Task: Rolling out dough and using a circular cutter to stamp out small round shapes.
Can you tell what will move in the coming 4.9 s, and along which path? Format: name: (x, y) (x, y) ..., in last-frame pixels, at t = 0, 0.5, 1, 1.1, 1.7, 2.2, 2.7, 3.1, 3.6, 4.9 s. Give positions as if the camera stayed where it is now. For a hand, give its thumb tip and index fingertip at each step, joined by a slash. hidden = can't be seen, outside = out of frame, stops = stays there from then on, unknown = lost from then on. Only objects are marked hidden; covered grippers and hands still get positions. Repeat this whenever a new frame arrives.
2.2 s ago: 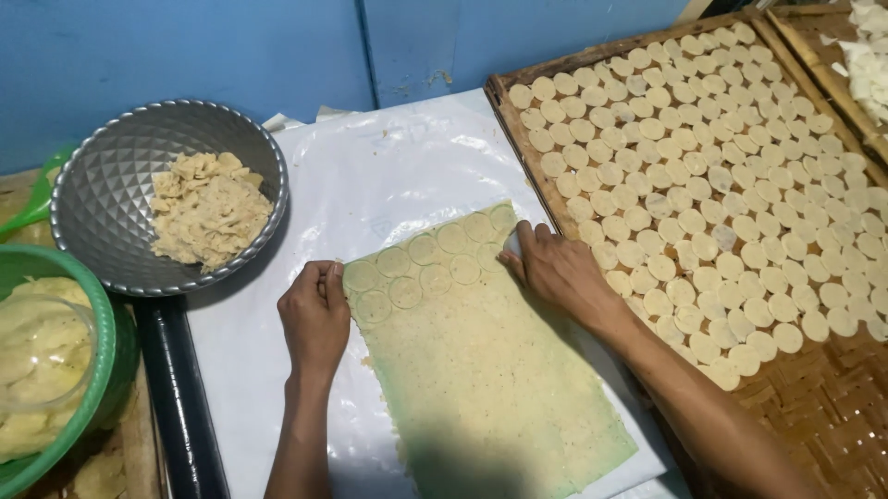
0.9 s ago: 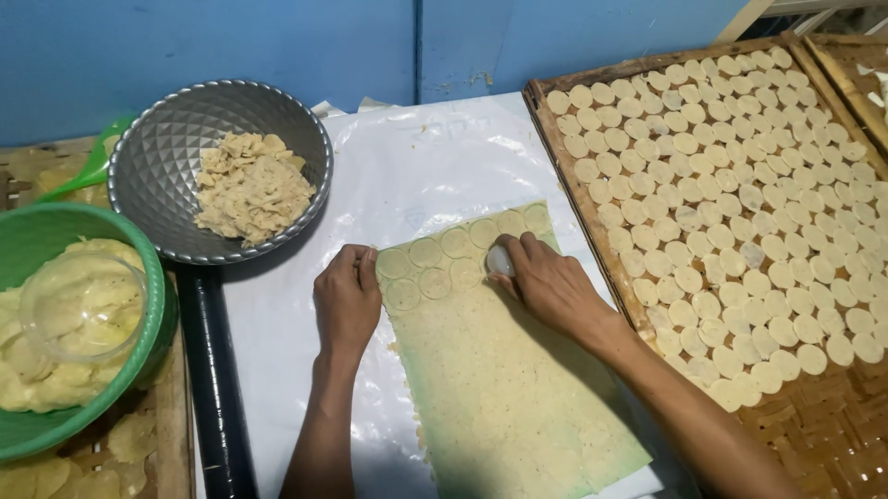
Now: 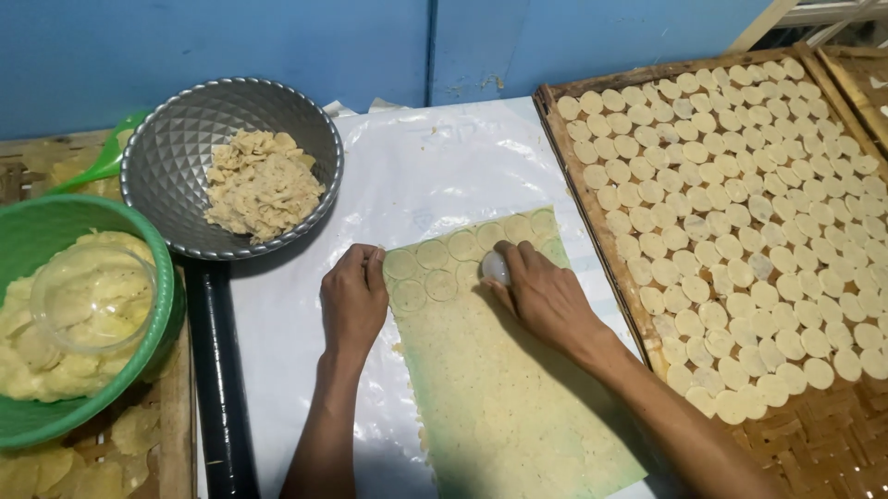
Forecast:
small translucent white round cutter: (495, 268) (465, 273) (505, 252) (552, 230) (568, 216) (446, 297) (421, 312) (418, 312) (461, 301) (484, 285)
left hand: (376, 253)/(379, 262) (375, 253)/(380, 264) (374, 253)/(379, 264) (373, 256)/(378, 264) (387, 278)/(388, 259) (374, 250)/(380, 260) stops
right hand: (491, 282)/(497, 257) (457, 288)/(468, 262) (482, 263)/(507, 250) (542, 217)/(558, 230) (583, 192)/(560, 223) (434, 314)/(445, 278) (409, 331)/(431, 300) (413, 329)/(431, 299) (455, 316)/(466, 284) (476, 300)/(486, 268)

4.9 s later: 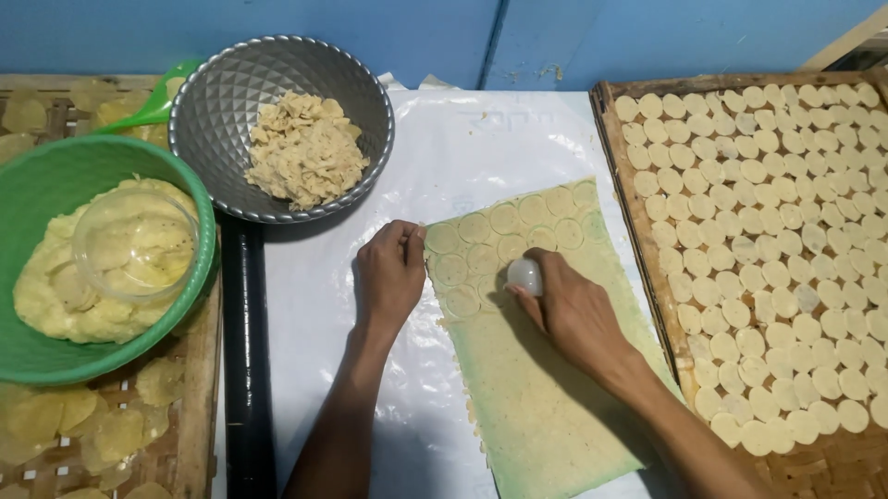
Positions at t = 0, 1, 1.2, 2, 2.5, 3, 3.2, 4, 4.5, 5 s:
small translucent white round cutter: (524, 277) (519, 278) (518, 280) (540, 268) (545, 272) (539, 267) (537, 269) (562, 252) (559, 249) (597, 240)
left hand: (417, 231)/(419, 245) (417, 236)/(421, 245) (418, 238)/(419, 246) (412, 232)/(415, 241) (410, 233)/(414, 243) (410, 233)/(413, 241) (409, 234)/(411, 241) (396, 228)/(400, 233) stops
right hand: (515, 291)/(528, 260) (511, 290)/(525, 270) (512, 295)/(523, 272) (536, 282)/(542, 258) (544, 285)/(545, 258) (534, 277)/(545, 257) (532, 283)/(542, 262) (559, 268)/(562, 244) (555, 266)/(562, 251) (592, 257)/(599, 233)

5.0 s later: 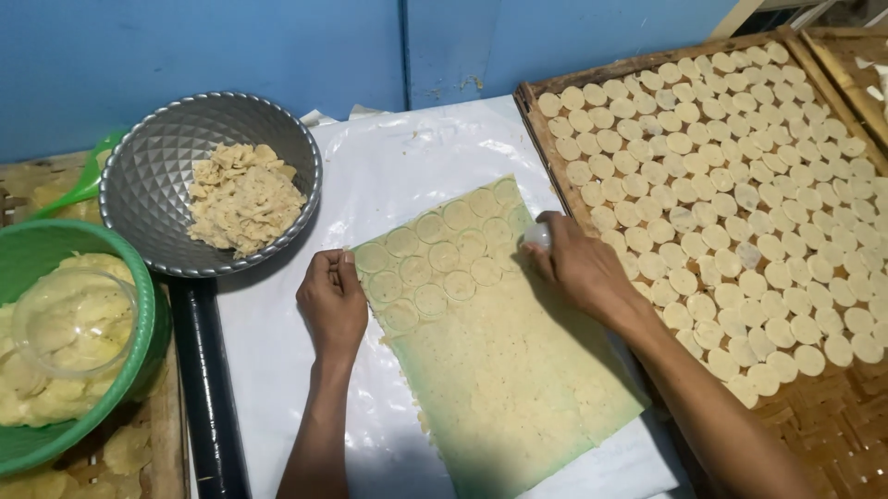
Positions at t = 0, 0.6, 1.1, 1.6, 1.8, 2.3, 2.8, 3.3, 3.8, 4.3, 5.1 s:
small translucent white round cutter: (537, 238) (534, 245) (534, 244) (540, 195) (515, 195) (422, 331) (407, 333) (406, 333) (447, 323) (439, 321) (489, 312)
right hand: (533, 256)/(539, 232) (522, 256)/(541, 245) (528, 260)/(542, 247) (526, 188)/(541, 198) (503, 185)/(521, 194) (416, 348)/(430, 312) (398, 351)/(418, 320) (399, 351)/(416, 319) (442, 337)/(448, 306) (436, 340)/(443, 310) (484, 327)/(487, 295)

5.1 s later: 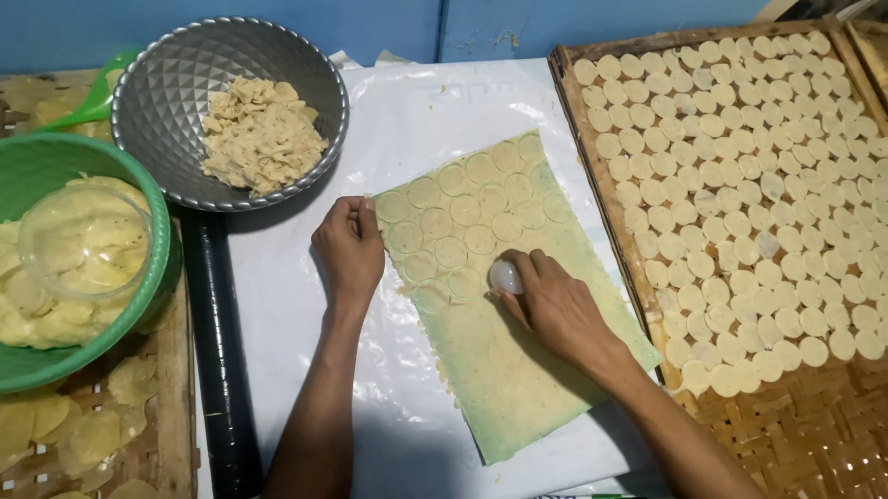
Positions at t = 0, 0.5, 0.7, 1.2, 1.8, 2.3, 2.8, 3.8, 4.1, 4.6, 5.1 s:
small translucent white round cutter: (505, 277) (489, 264) (488, 267) (489, 268) (517, 253) (515, 248) (540, 239) (537, 234) (536, 233) (566, 217) (566, 222)
right hand: (500, 292)/(504, 260) (478, 272)/(501, 254) (481, 279)/(492, 256) (478, 277)/(492, 261) (512, 266)/(522, 242) (506, 260)/(523, 243) (529, 251)/(539, 228) (530, 247)/(542, 237) (530, 246)/(543, 233) (554, 233)/(568, 212) (563, 235)/(569, 212)

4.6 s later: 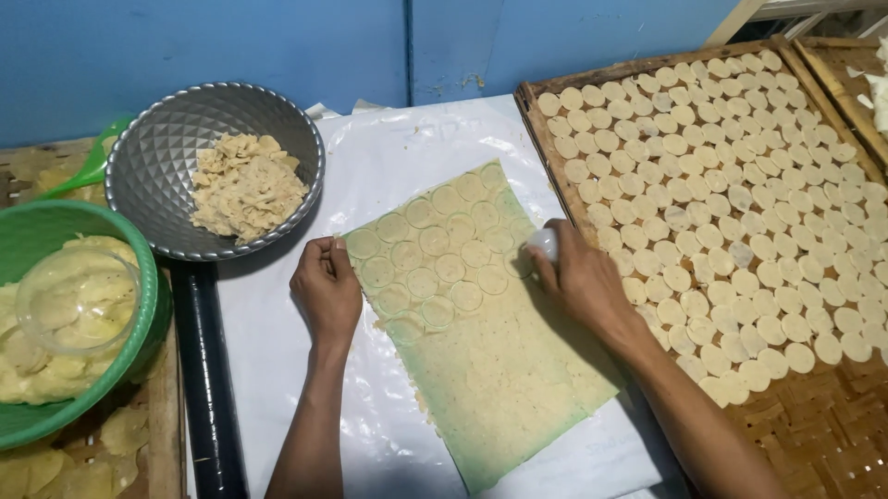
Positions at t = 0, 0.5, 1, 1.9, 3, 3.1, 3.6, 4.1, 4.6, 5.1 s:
small translucent white round cutter: (542, 245) (544, 250) (543, 249) (516, 293) (405, 351) (406, 356) (454, 345) (446, 335) (442, 339) (479, 323)
right hand: (532, 261)/(544, 240) (541, 262)/(547, 239) (540, 258)/(549, 242) (501, 311)/(514, 276) (399, 370)/(417, 337) (403, 377)/(415, 344) (447, 362)/(458, 324) (431, 346)/(458, 322) (432, 354)/(445, 323) (467, 339)/(479, 308)

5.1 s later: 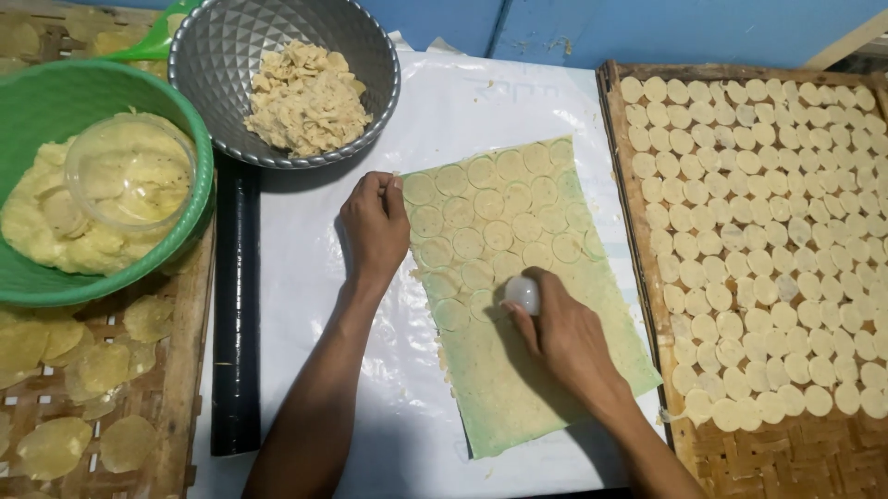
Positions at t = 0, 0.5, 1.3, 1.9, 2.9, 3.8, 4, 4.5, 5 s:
small translucent white round cutter: (522, 295) (515, 297) (511, 294) (552, 293) (547, 287) (583, 280) (581, 278) stops
right hand: (508, 308)/(524, 281) (503, 305)/(518, 283) (499, 304)/(523, 286) (543, 303)/(557, 278) (534, 295)/(556, 286) (576, 294)/(587, 269) (572, 291)/(583, 266) (568, 290)/(576, 269) (561, 287)/(579, 270)

